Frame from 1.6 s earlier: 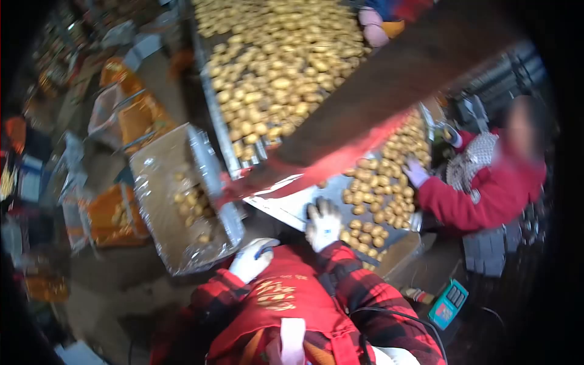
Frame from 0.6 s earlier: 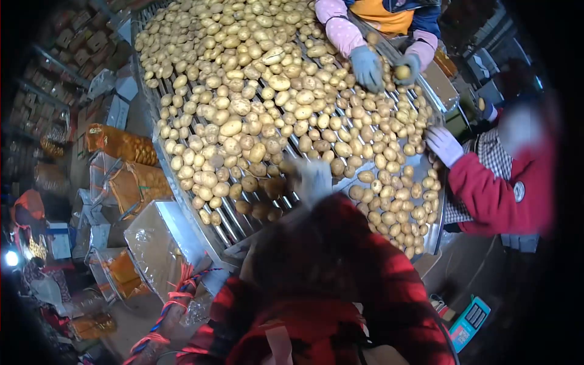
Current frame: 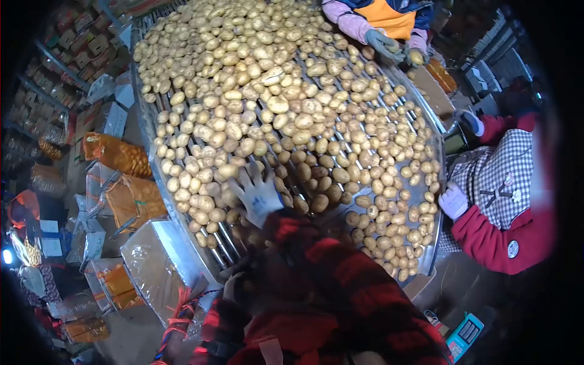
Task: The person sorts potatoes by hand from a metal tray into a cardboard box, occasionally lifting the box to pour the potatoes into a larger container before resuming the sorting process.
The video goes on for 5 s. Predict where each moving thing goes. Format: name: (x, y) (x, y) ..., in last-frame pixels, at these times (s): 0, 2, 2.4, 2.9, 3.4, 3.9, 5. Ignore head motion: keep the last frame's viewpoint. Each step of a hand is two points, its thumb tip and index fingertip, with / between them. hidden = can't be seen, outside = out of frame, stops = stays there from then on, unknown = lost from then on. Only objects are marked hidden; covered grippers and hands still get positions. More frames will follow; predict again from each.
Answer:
handful of potatoes with a large lumpy one: hidden (241, 304) (174, 312) (126, 303) (126, 284) (126, 284) hidden
oval yellow potato: hidden (276, 321) (169, 321) hidden hidden hidden hidden
left hand: (251, 278)/(254, 267) (226, 321)/(246, 309) (148, 325)/(160, 320) (115, 308)/(118, 303) (114, 306)/(114, 301) (134, 296)/(142, 286) (184, 262)/(178, 250)
right hand: (238, 203)/(233, 175) (265, 317)/(253, 310) (174, 328)/(162, 315) (213, 335)/(200, 326) (215, 331)/(203, 322) (217, 335)/(203, 323) (216, 328)/(206, 321)

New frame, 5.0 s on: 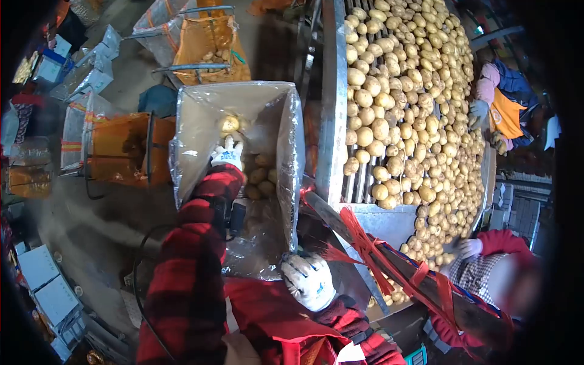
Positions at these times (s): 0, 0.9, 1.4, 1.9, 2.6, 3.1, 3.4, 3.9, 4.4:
left hand: (236, 162)/(236, 143) (240, 166)/(263, 158) (120, 145)/(115, 130) (314, 260)/(316, 239) (370, 237)/(375, 228) (386, 257)/(399, 243) (368, 234)/(365, 230) (390, 237)/(382, 229) (424, 198)/(420, 193)
right hand: (290, 278)/(282, 265) (282, 272)/(279, 258) (284, 272)/(278, 253) (300, 289)/(306, 276) (408, 261)/(421, 249) (401, 254)/(402, 237) (422, 195)/(431, 185) (443, 179)/(451, 169) (413, 191)/(412, 187)

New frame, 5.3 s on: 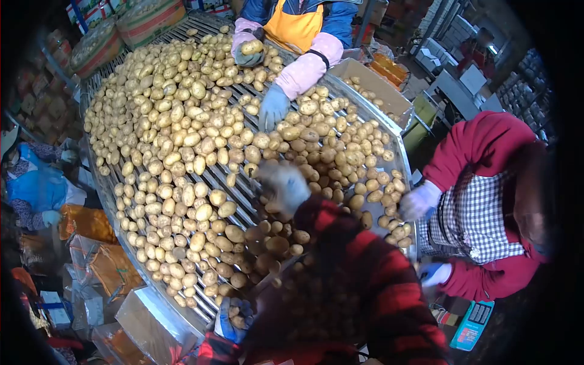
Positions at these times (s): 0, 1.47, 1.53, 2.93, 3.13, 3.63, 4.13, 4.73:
handful of small potatoes: (237, 317) (239, 348) (237, 358) hidden hidden hidden hidden hidden
pair of round yellow potatoes: hidden (264, 276) (265, 309) hidden hidden hidden hidden hidden
left hand: (224, 298)/(233, 307) (250, 348)/(252, 330) (242, 357)/(245, 340) (82, 312)/(83, 306) (121, 320)/(128, 311) (233, 364)/(241, 362) (245, 318)/(259, 306) (239, 321)/(249, 308)
right hand: (266, 196)/(258, 179) (275, 263)/(238, 244) (266, 309)/(237, 288) outside outside (276, 350)/(275, 346) (255, 302)/(248, 290) (229, 237)/(231, 227)

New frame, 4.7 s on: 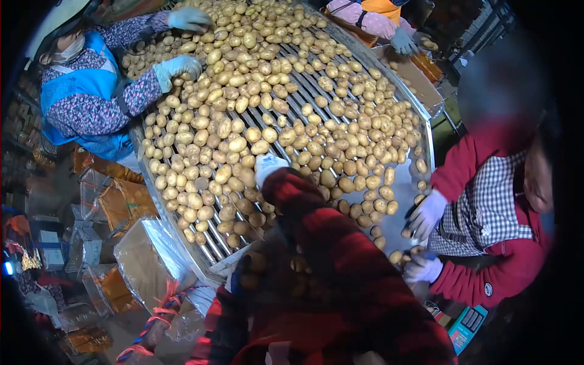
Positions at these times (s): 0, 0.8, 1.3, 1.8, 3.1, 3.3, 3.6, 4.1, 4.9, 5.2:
handful of three round potatoes: (253, 271) (234, 261) (251, 283) (242, 314) (237, 300) (235, 305) (241, 317) (173, 353) (144, 353) (118, 333)
handful of small brown potatoes: hidden hidden hidden hidden hidden hidden (278, 150) (236, 346) hidden hidden
left hand: (249, 262)/(260, 251) (209, 244)/(234, 231) (227, 262)/(245, 256) (217, 293)/(240, 293) (235, 293)/(251, 267) (229, 303)/(250, 278) (235, 299)/(240, 281) (147, 345)/(162, 331) (137, 353)/(135, 346) (112, 334)/(110, 324)
right hand: (258, 173)/(260, 165) (243, 164)/(242, 153) (320, 161)/(319, 143) (315, 218)/(310, 226) (282, 106)/(289, 100) (276, 111)/(283, 103) (279, 139)/(273, 134) (224, 349)/(217, 339) (70, 245)/(77, 241) (130, 306)/(134, 299)

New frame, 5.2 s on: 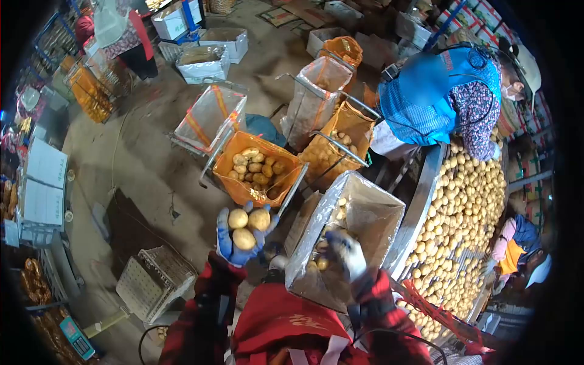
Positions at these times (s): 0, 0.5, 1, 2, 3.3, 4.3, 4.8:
handful of three round potatoes: (247, 226) (359, 229) hidden hidden hidden hidden hidden
handful of small potatoes: hidden hidden hidden hidden hidden (416, 342) (388, 305)
left hand: (224, 209)/(248, 203) (365, 212)/(368, 215) (389, 323)/(390, 318) (417, 309)/(416, 310) (403, 309)/(402, 305) (397, 315)/(403, 312) (357, 271)/(358, 261)
right hand: (334, 241)/(328, 233) (363, 320)/(363, 311) (376, 329)/(382, 321) (418, 315)/(423, 306) (449, 292)/(450, 290) (422, 340)/(417, 328) (401, 293)/(384, 291)

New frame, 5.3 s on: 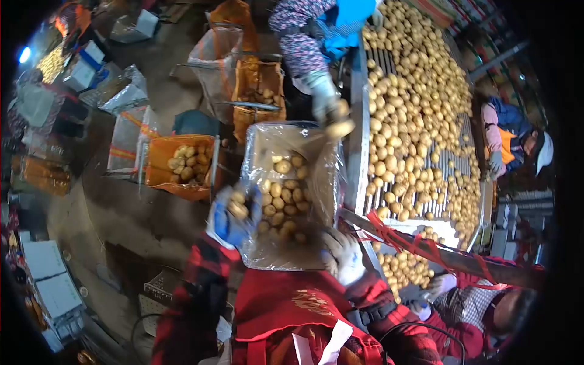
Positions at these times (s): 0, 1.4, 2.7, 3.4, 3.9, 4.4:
left hand: (232, 190)/(244, 184) (371, 248)/(376, 235) (365, 247)/(371, 234) (400, 201)/(413, 186) (419, 244)/(424, 235) (422, 238)/(423, 241)
right hand: (322, 253)/(322, 233) (386, 252)/(394, 240) (384, 271)/(397, 259) (425, 219)/(435, 208) (433, 223)/(432, 221) (451, 227)/(455, 221)

